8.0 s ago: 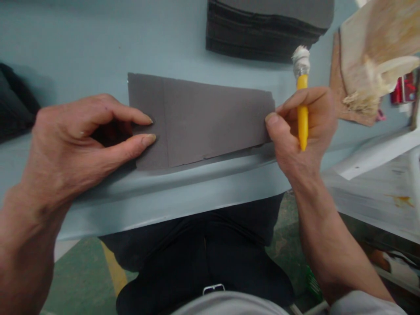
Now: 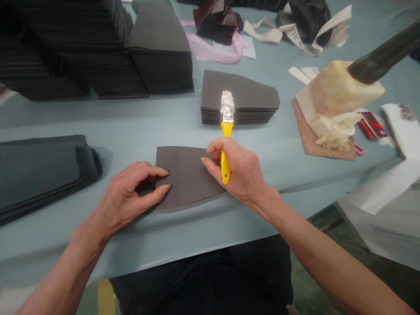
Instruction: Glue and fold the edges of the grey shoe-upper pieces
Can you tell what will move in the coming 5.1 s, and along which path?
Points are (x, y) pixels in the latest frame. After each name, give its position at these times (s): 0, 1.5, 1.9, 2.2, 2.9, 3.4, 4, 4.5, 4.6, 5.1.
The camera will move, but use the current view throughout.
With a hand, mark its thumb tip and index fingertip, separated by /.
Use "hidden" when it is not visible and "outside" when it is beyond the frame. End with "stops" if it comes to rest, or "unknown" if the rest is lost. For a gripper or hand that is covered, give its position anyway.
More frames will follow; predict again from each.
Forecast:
yellow-handled glue brush: (226, 136) (224, 144) (220, 151) (219, 151) (214, 150) (220, 158) (218, 159) (215, 160) (218, 159) (250, 149)
left hand: (168, 184)/(167, 177) (195, 178)/(200, 155) (197, 178)/(198, 155) (198, 179)/(201, 153) (203, 180)/(200, 150) (211, 200)/(200, 151) (206, 199)/(198, 152) (202, 198)/(194, 152) (203, 198)/(194, 152) (199, 190)/(186, 152)
right hand: (206, 159)/(208, 154) (204, 163)/(206, 159) (201, 168)/(205, 168) (201, 169)/(202, 168) (200, 170)/(200, 165) (203, 198)/(206, 176) (201, 197)/(205, 176) (199, 197)/(202, 174) (200, 195)/(203, 172) (231, 165)/(228, 161)

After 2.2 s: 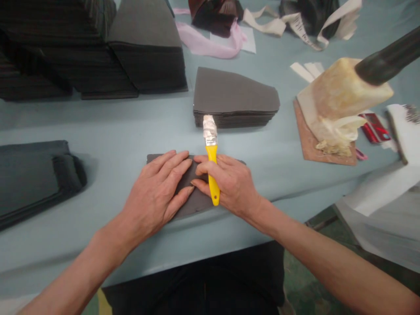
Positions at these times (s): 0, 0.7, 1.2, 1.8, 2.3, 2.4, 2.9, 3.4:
yellow-handled glue brush: (213, 159) (208, 157) (213, 167) (212, 169) (209, 168) (211, 167) (245, 162) (301, 129)
left hand: (190, 189)/(193, 162) (196, 191)/(193, 156) (204, 211)/(193, 158) (199, 209)/(191, 159) (195, 206)/(187, 158) (197, 207)/(187, 158) (190, 202)/(178, 159) (172, 176)/(171, 142)
right hand: (193, 179)/(195, 177) (192, 180)/(193, 174) (195, 210)/(199, 186) (193, 209)/(197, 186) (192, 207)/(195, 183) (193, 205)/(196, 182) (224, 179)/(220, 175) (355, 103)/(289, 110)

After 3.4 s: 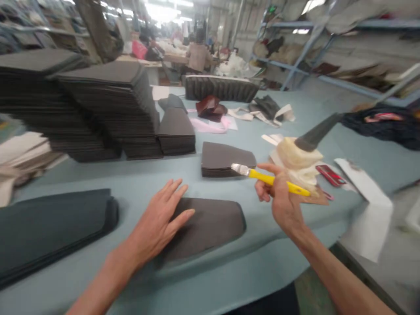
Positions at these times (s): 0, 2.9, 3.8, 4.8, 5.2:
yellow-handled glue brush: (268, 179) (168, 229) (137, 214) (101, 200) (103, 198)
dark blue-grey shoe-upper piece: (46, 226) (46, 226) (46, 226) (64, 226) (68, 227)
left hand: (192, 211)/(191, 187) (117, 226)/(96, 221) (104, 221)/(100, 222) (65, 240)/(61, 242) (35, 279)/(44, 278)
right hand: (281, 170)/(262, 169) (162, 229)/(155, 231) (125, 222)/(118, 224) (92, 218)/(86, 209) (96, 219)/(87, 214)

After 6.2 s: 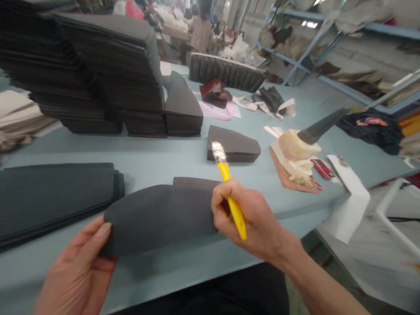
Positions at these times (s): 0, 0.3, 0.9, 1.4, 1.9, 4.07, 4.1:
yellow-handled glue brush: (229, 187) (265, 170) (264, 182) stops
dark blue-grey shoe-upper piece: (164, 217) (199, 196) (213, 200) stops
right hand: (220, 208)/(217, 211) (250, 186)/(252, 182) (251, 194)/(256, 191) stops

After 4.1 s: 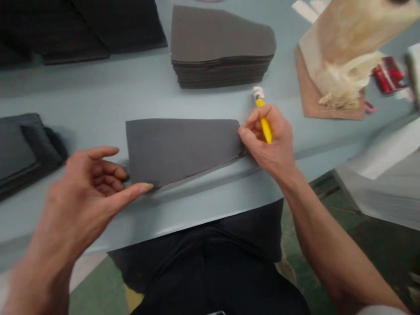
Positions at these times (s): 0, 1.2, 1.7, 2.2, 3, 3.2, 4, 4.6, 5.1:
yellow-handled glue brush: (262, 113) (262, 114) (260, 114) (260, 115) (261, 116) (262, 116) (307, 110) outside outside
right hand: (237, 133)/(246, 126) (238, 133)/(246, 127) (237, 130)/(245, 126) (235, 132)/(242, 125) (236, 134)/(242, 126) (236, 134)/(242, 126) (288, 119)/(278, 121) unknown

